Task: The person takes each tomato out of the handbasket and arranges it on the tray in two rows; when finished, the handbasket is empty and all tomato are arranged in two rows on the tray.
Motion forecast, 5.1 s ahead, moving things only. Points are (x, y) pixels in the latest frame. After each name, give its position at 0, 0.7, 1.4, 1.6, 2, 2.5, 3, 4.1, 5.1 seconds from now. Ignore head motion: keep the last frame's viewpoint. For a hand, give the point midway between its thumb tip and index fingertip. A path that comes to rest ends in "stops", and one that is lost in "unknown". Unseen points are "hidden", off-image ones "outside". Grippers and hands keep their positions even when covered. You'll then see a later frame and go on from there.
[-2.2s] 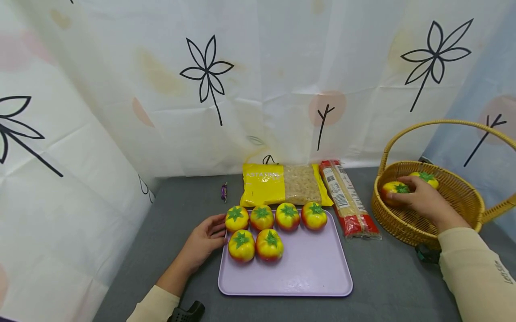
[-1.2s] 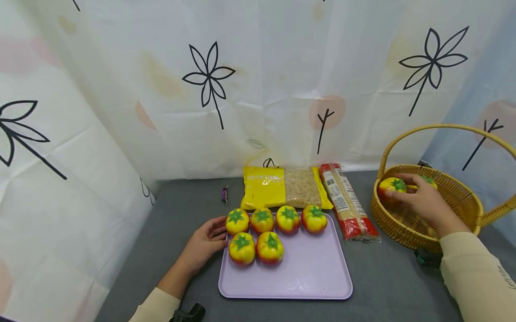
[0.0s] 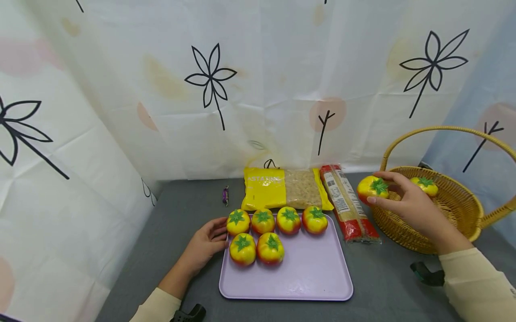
yellow-red tomato: (373, 190) (335, 220) (310, 241) (305, 245) (298, 247) stops
right hand: (371, 186) (332, 218) (303, 242) (299, 246) (291, 247) (294, 246) (301, 236) (356, 185) (424, 158)

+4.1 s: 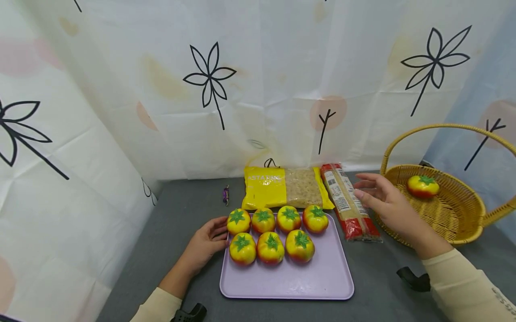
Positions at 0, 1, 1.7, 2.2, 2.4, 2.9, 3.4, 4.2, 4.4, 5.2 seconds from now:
yellow-red tomato: (422, 186) (422, 186) (422, 186) (416, 184) (413, 187) (412, 196) (408, 195) (405, 185) (402, 184) (366, 205)
right hand: (357, 184) (425, 157) (440, 169) (429, 173) (422, 178) (409, 191) (410, 190) (407, 181) (403, 181) (364, 205)

